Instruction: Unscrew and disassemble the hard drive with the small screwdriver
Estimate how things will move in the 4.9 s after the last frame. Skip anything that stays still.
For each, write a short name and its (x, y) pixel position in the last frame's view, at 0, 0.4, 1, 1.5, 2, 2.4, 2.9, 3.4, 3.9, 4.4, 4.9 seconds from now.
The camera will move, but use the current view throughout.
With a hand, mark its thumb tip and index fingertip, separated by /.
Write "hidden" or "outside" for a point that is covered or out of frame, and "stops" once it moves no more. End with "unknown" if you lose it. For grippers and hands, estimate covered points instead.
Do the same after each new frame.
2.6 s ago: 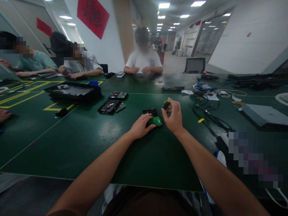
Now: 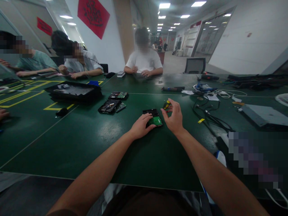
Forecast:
small yellow and black screwdriver: (166, 106) (166, 104) (166, 105) (166, 105) (165, 104) (164, 102) (164, 100) stops
right hand: (164, 110)/(169, 97) (165, 110)/(168, 97) (164, 109)/(168, 98) (165, 109)/(168, 97) (167, 107)/(166, 98) (164, 103)/(164, 96) (162, 100)/(162, 96) (162, 101)/(162, 95) (163, 102)/(161, 94) stops

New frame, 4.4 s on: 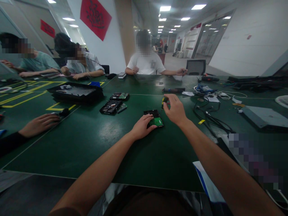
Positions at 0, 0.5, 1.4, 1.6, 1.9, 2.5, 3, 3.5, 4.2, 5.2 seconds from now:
right hand: (165, 103)/(163, 95) (165, 103)/(164, 95) (164, 108)/(166, 96) (164, 108)/(166, 96) (163, 109)/(167, 95) (163, 108)/(167, 95) (163, 102)/(166, 97) (166, 99)/(167, 99) (169, 97)/(165, 99) (169, 97)/(165, 100)

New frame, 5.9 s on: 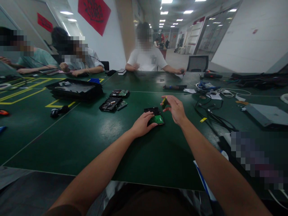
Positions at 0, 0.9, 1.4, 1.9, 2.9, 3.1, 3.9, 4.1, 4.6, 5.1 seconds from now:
right hand: (168, 96)/(163, 98) (167, 97)/(165, 100) (167, 97)/(165, 100) (167, 97)/(163, 99) (169, 97)/(164, 99) (169, 95)/(167, 98) (165, 92)/(164, 97) (162, 92)/(164, 98) (166, 91)/(163, 96) (165, 93)/(164, 98)

